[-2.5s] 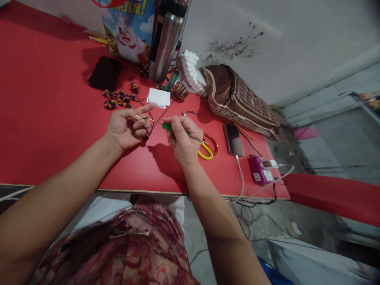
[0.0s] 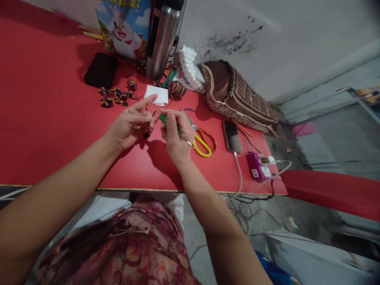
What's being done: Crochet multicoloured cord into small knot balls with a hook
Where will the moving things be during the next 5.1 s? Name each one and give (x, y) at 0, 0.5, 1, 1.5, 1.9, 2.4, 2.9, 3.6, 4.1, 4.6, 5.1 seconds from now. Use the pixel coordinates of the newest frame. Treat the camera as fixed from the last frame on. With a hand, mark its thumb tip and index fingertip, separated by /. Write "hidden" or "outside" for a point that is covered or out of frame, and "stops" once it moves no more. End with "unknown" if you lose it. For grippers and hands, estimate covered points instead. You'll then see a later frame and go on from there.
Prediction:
green-handled crochet hook: (170, 125) (181, 120) (179, 123) (177, 124) (174, 132) (174, 129) (220, 127) (196, 119) (190, 121) (199, 120) (199, 121)
multicoloured crocheted cord piece: (147, 133) (154, 133) (155, 131) (158, 129) (158, 127) (159, 129) (193, 128) (176, 118) (173, 117) (162, 115) (161, 115)
left hand: (153, 119)/(158, 98) (161, 122)/(164, 111) (164, 119)/(161, 115) (162, 118)/(153, 115) (159, 115)/(150, 113) (163, 117)/(158, 115) (160, 104)/(156, 117) (172, 116)/(171, 119) (176, 124)/(173, 122) (170, 117)/(165, 115) (168, 119)/(164, 116)
right hand: (168, 114)/(158, 112) (179, 111)/(172, 101) (178, 117)/(170, 104) (176, 112)/(165, 112) (159, 118)/(155, 122) (157, 120)/(156, 121) (198, 115)/(197, 119) (180, 104)/(182, 115) (181, 105)/(175, 114) (194, 99)/(184, 116) (198, 98)/(184, 118)

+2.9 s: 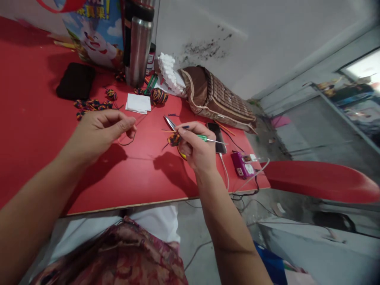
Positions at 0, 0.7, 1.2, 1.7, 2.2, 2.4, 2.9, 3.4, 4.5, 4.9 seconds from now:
green-handled crochet hook: (199, 137) (177, 128) (171, 131) (179, 130) (179, 131) (177, 132) (172, 130) (168, 129) (167, 133) (165, 133)
multicoloured crocheted cord piece: (173, 139) (158, 128) (154, 128) (143, 127) (142, 127) (144, 133) (143, 133) (153, 129) (149, 136) (143, 130)
left hand: (138, 117)/(134, 131) (153, 127)/(152, 131) (158, 135)/(155, 133) (151, 129)/(146, 127) (149, 130)/(145, 128) (151, 133)/(147, 134) (147, 134)/(148, 138) (152, 139)/(159, 142) (148, 128)/(150, 125) (157, 131)/(153, 121)
right hand: (177, 127)/(177, 130) (160, 115)/(164, 124) (160, 116)/(156, 124) (172, 110)/(165, 126) (175, 109)/(165, 128) (170, 115)/(164, 127) (157, 120)/(157, 118) (152, 127)/(155, 117) (153, 130)/(153, 120) (155, 131)/(152, 118)

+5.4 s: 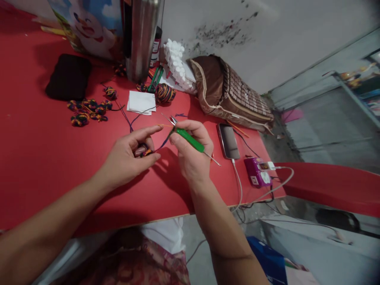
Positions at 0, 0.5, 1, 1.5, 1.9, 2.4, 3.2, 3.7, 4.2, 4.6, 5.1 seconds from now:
green-handled crochet hook: (190, 140) (194, 145) (190, 139) (188, 151) (185, 156) (188, 154) (187, 153) (185, 155) (178, 155) (182, 154) (179, 159)
multicoloured crocheted cord piece: (142, 150) (144, 148) (147, 151) (146, 158) (146, 145) (148, 146) (147, 147) (149, 146) (152, 144) (154, 144) (145, 150)
left hand: (163, 155)/(164, 126) (161, 152)/(162, 137) (167, 157)/(167, 149) (163, 144)/(157, 153) (159, 131)/(155, 146) (156, 136)/(155, 141) (157, 136)/(155, 148) (153, 137)/(156, 145) (155, 136)/(157, 138) (155, 137)/(158, 145) (147, 123)/(145, 120)
right hand: (169, 135)/(176, 126) (179, 137)/(178, 137) (179, 131)/(178, 130) (168, 148)/(168, 145) (160, 150)/(160, 151) (165, 145)/(162, 145) (164, 145)/(161, 144) (162, 145)/(160, 146) (160, 144)/(158, 136) (164, 140)/(154, 139) (155, 150)/(149, 148)

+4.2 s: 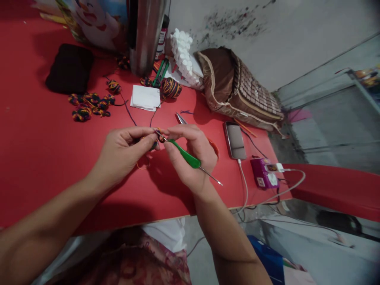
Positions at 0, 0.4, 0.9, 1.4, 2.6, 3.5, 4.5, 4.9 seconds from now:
green-handled crochet hook: (185, 155) (190, 154) (187, 160) (189, 161) (197, 156) (191, 162) (173, 167) (173, 164)
multicoloured crocheted cord piece: (157, 142) (160, 142) (150, 148) (149, 151) (155, 152) (156, 147) stops
left hand: (161, 134)/(163, 136) (161, 134)/(164, 143) (152, 119)/(149, 116) (158, 130)/(157, 120) (161, 136)/(162, 127) (166, 140)/(157, 112) (161, 136)/(150, 111) (163, 138)/(154, 114)
right hand: (166, 143)/(164, 134) (170, 138)/(160, 137) (160, 149)/(154, 146) (163, 150)/(155, 149) (171, 150)/(163, 150) (167, 147)/(159, 144) (152, 147)/(147, 145) (151, 150)/(147, 140)

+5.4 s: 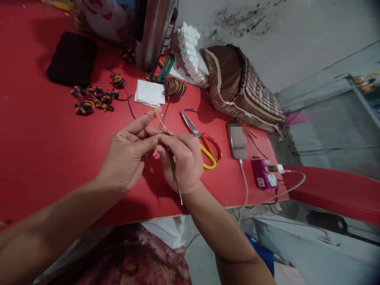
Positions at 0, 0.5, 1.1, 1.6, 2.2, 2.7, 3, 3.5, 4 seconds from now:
green-handled crochet hook: (172, 162) (184, 159) (195, 160) (198, 159) (198, 161) (200, 160) (201, 158) (200, 162) (199, 169)
multicoloured crocheted cord piece: (163, 140) (161, 140) (159, 137) (158, 136) (157, 139) (158, 138) (159, 143) (158, 145) (152, 152)
left hand: (174, 137)/(164, 113) (172, 137)/(166, 103) (168, 134)/(165, 99) (167, 134)/(163, 99) (157, 132)/(171, 104) (156, 135)/(177, 111) (156, 141)/(183, 122) (160, 141)/(178, 119) (162, 141)/(174, 116)
right hand: (156, 148)/(154, 139) (160, 150)/(162, 137) (174, 144)/(168, 139) (177, 141)/(171, 141) (175, 143)/(170, 145) (178, 142)/(171, 150) (180, 140)/(175, 150) (178, 143)/(171, 153) (175, 147)/(171, 159)

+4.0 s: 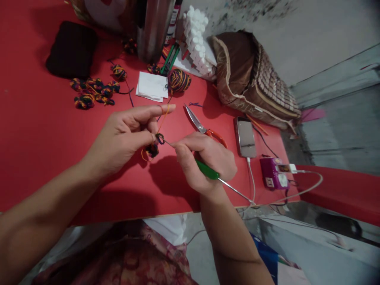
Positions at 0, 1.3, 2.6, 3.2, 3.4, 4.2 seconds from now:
green-handled crochet hook: (202, 166) (197, 168) (201, 148) (208, 140) (209, 140) (208, 158)
multicoloured crocheted cord piece: (153, 148) (152, 151) (160, 150) (163, 151) (163, 151) (156, 153)
left hand: (162, 136)/(176, 108) (159, 141)/(176, 120) (156, 148)/(174, 152) (162, 151)/(193, 137) (163, 150)/(191, 131) (171, 140)/(181, 100)
right hand: (177, 143)/(172, 155) (170, 146)/(169, 158) (174, 131)/(176, 149) (184, 124)/(185, 140) (185, 121)/(185, 139) (189, 140)/(178, 138)

